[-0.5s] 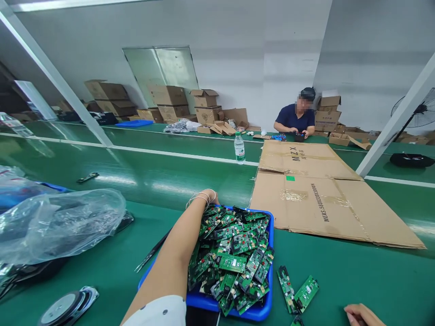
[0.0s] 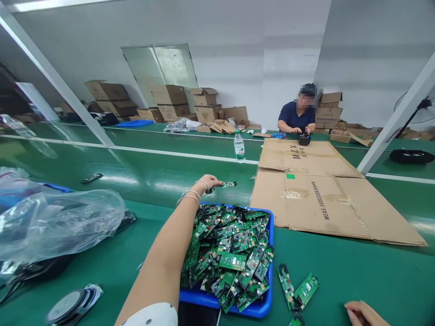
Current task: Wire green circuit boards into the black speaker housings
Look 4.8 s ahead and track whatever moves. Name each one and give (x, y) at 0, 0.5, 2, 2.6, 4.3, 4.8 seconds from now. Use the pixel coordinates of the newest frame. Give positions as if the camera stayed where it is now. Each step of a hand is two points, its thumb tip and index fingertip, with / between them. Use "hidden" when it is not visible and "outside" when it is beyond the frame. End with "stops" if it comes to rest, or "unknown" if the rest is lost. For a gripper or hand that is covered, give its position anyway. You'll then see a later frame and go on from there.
green circuit board: (227, 184) (224, 226) hidden hidden hidden hidden
left hand: (224, 181)/(219, 186) (226, 231)/(215, 233) outside/(317, 317) outside unknown

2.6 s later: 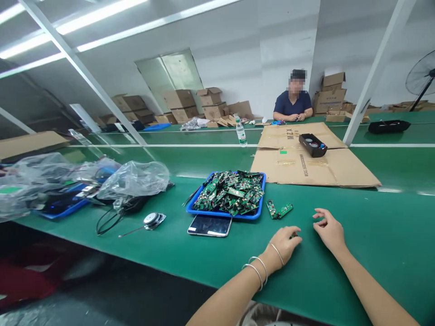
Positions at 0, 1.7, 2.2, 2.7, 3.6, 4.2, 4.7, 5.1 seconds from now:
green circuit board: hidden hidden hidden (293, 224) (278, 207) (279, 204) (284, 206) (280, 202)
black speaker housing: (313, 145) hidden hidden hidden (343, 230) stops

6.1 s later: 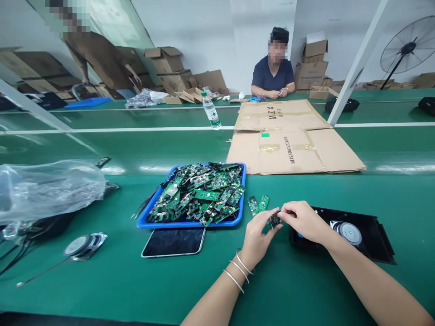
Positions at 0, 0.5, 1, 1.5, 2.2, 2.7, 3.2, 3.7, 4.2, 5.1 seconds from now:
green circuit board: (275, 219) (275, 222) (277, 220) (319, 261) (324, 214) (326, 216) (331, 220) (332, 221) (330, 218) (326, 214)
left hand: (282, 225)/(281, 210) (281, 227)/(280, 211) (281, 226)/(281, 212) (323, 272)/(315, 243) (330, 219)/(329, 210) (328, 221)/(330, 209) (332, 223)/(342, 216) (330, 222)/(343, 223) (340, 253)/(348, 247) (325, 215)/(329, 209)
right hand: (279, 213)/(287, 223) (279, 215)/(288, 224) (285, 210)/(287, 213) (328, 221)/(320, 211) (338, 224)/(335, 229) (338, 225)/(331, 229) (333, 226)/(334, 231) (331, 225)/(326, 226) (333, 231)/(325, 233) (335, 218)/(333, 222)

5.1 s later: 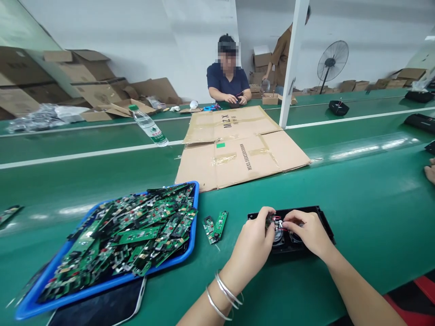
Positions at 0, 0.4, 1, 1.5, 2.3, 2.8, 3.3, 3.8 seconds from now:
green circuit board: (273, 221) (275, 222) (279, 226) (277, 226) (261, 226) (274, 228) (261, 226) (262, 226)
left hand: (272, 223)/(277, 215) (274, 224)/(279, 215) (276, 228)/(285, 225) (274, 225)/(284, 224) (277, 230)/(268, 230) (272, 216)/(266, 236) (263, 229)/(266, 224) (261, 223)/(261, 219)
right hand: (283, 222)/(284, 226) (284, 227)/(283, 234) (281, 229)/(287, 237) (280, 225)/(278, 227) (297, 212)/(291, 213) (291, 260)/(277, 220) (293, 254)/(278, 221) (292, 254)/(278, 220)

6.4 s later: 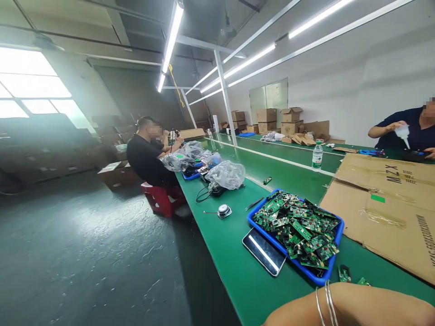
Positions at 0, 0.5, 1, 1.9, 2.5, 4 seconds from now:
black speaker housing: (410, 156) (410, 156) (410, 156) (410, 156) (410, 156) outside
green circuit board: (364, 283) (364, 283) (364, 283) (364, 283) hidden (372, 275)

